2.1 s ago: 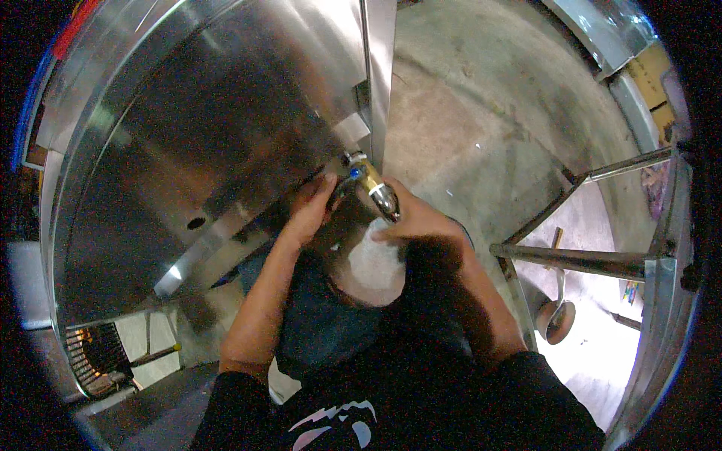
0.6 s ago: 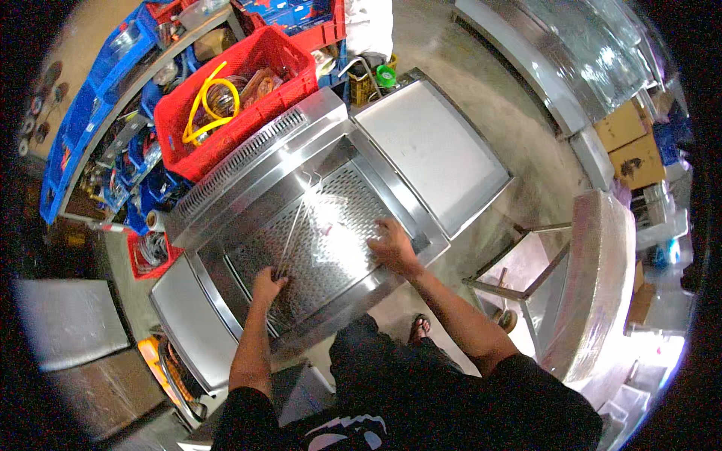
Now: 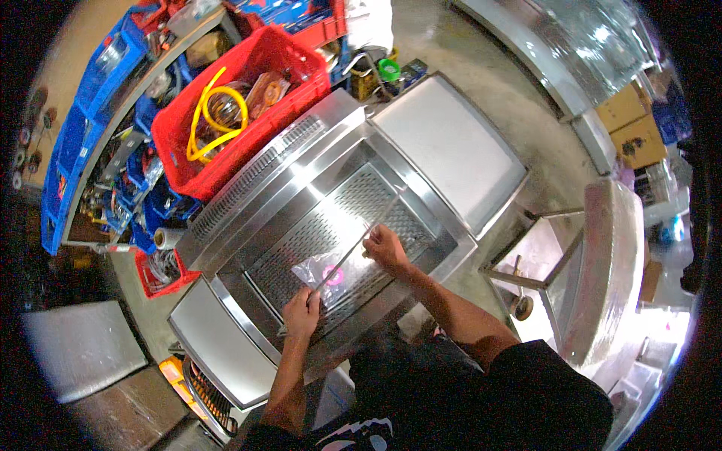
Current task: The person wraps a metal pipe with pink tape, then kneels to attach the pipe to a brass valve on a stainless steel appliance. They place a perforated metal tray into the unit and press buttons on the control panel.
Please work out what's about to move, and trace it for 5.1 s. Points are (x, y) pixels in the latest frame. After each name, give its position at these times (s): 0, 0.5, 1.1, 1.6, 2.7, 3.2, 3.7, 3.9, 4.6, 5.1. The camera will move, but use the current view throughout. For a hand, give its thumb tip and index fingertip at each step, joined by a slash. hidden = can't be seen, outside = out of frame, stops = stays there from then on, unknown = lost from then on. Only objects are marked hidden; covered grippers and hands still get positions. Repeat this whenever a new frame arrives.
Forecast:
metal wire rods with clear plastic bag holding pink tape: (332, 271) (434, 297) (422, 297) (512, 310) (558, 400) outside outside outside outside outside
perforated metal tray: (333, 246) (333, 246) (333, 246) (332, 250) (369, 380) (571, 439) (610, 435) hidden outside outside
left hand: (318, 293)/(312, 290) (439, 306)/(428, 293) (320, 324)/(312, 321) (289, 332)/(289, 322) unknown
right hand: (366, 242)/(371, 242) (475, 275)/(466, 265) (473, 255)/(458, 269) (597, 255)/(581, 249) (597, 394)/(595, 387) outside unknown

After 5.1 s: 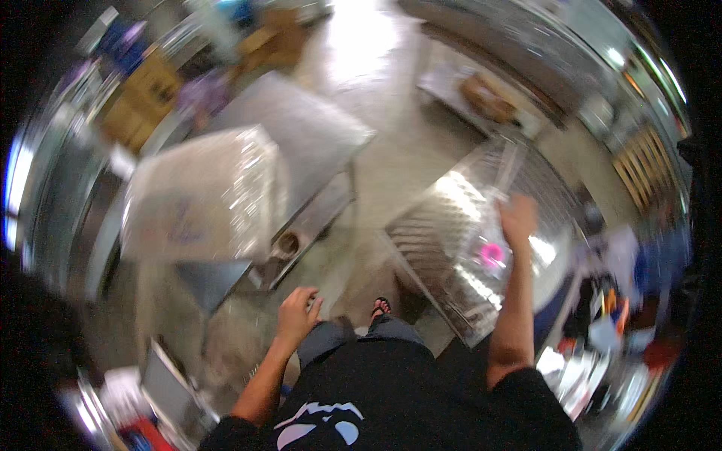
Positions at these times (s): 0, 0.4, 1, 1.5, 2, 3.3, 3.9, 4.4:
metal wire rods with clear plastic bag holding pink tape: (490, 239) (483, 254) hidden hidden hidden hidden hidden hidden
hinged stainless steel lid: (169, 389) (169, 389) (169, 389) (169, 389) (169, 389) (157, 384) (216, 413) (216, 413)
left hand: (324, 301)/(319, 293) (311, 341)/(305, 335) outside outside outside outside (315, 429)/(318, 428) (310, 389)/(312, 391)
right hand: (499, 203)/(515, 196) (508, 203)/(505, 190) (182, 361)/(177, 347) (173, 398)/(171, 391) (169, 326)/(180, 316) (150, 381)/(159, 379) (182, 398)/(178, 393) (189, 405)/(179, 401)

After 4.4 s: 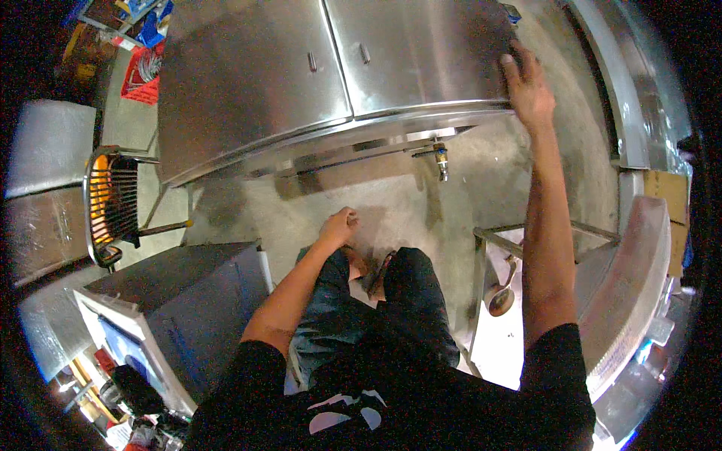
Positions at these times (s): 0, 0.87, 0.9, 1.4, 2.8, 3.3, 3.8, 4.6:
left hand: (358, 222)/(351, 214) (363, 167)/(374, 154) (362, 168)/(373, 154) (356, 161)/(369, 147) (300, 170)/(298, 169) (290, 162)/(295, 164) (302, 164)/(299, 165) (365, 168)/(363, 167)
right hand: (510, 58)/(522, 44) (518, 44)/(521, 32) (518, 42)/(522, 31) (517, 43)/(520, 28) (517, 42)/(521, 37) (516, 43)/(520, 38) (521, 46)/(526, 43) (522, 34)/(524, 32)

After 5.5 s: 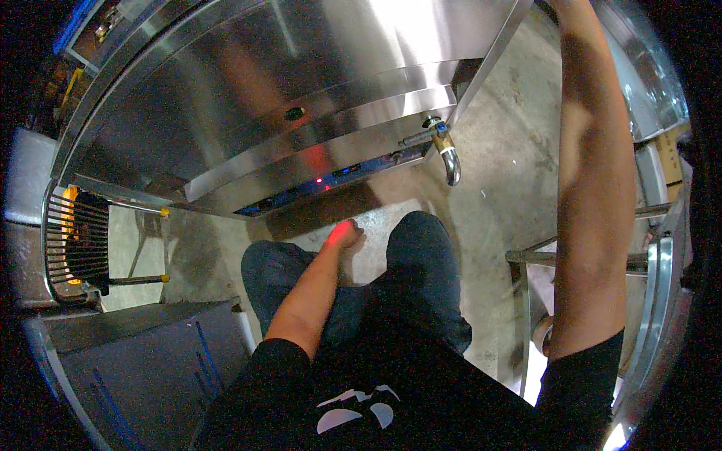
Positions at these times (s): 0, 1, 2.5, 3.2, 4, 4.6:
left hand: (364, 232)/(355, 233) (375, 217)/(371, 220) (355, 187)/(346, 182) (339, 117)/(308, 102) (342, 110)/(317, 96) (331, 113)/(331, 103)

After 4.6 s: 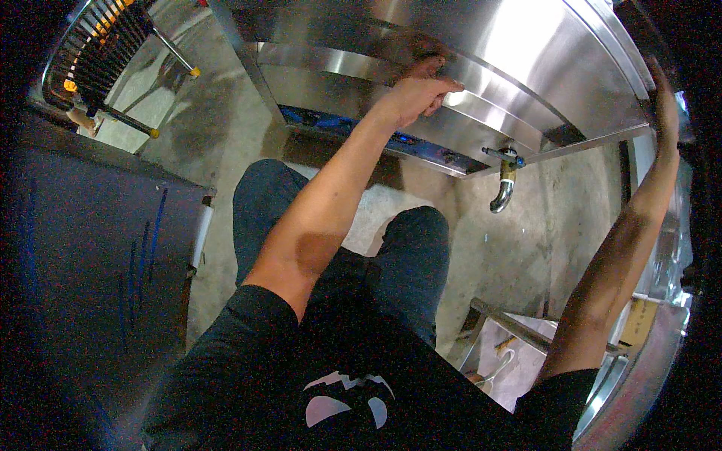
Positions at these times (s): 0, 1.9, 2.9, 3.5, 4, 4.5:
left hand: (455, 86)/(457, 79) (425, 147)/(415, 143) (366, 147)/(390, 162) (356, 154)/(357, 163) (320, 118)/(308, 117) (317, 122)/(323, 124)
right hand: (650, 69)/(649, 54) (650, 94)/(651, 59) (656, 72)/(648, 57) (654, 72)/(647, 56) unknown

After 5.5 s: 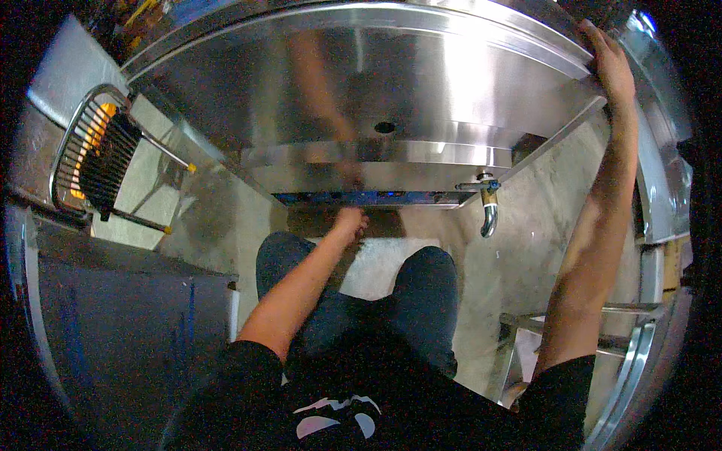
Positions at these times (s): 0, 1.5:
left hand: (362, 207)/(366, 216) (372, 282)/(361, 284)
right hand: (588, 26)/(582, 18) (586, 50)/(582, 44)

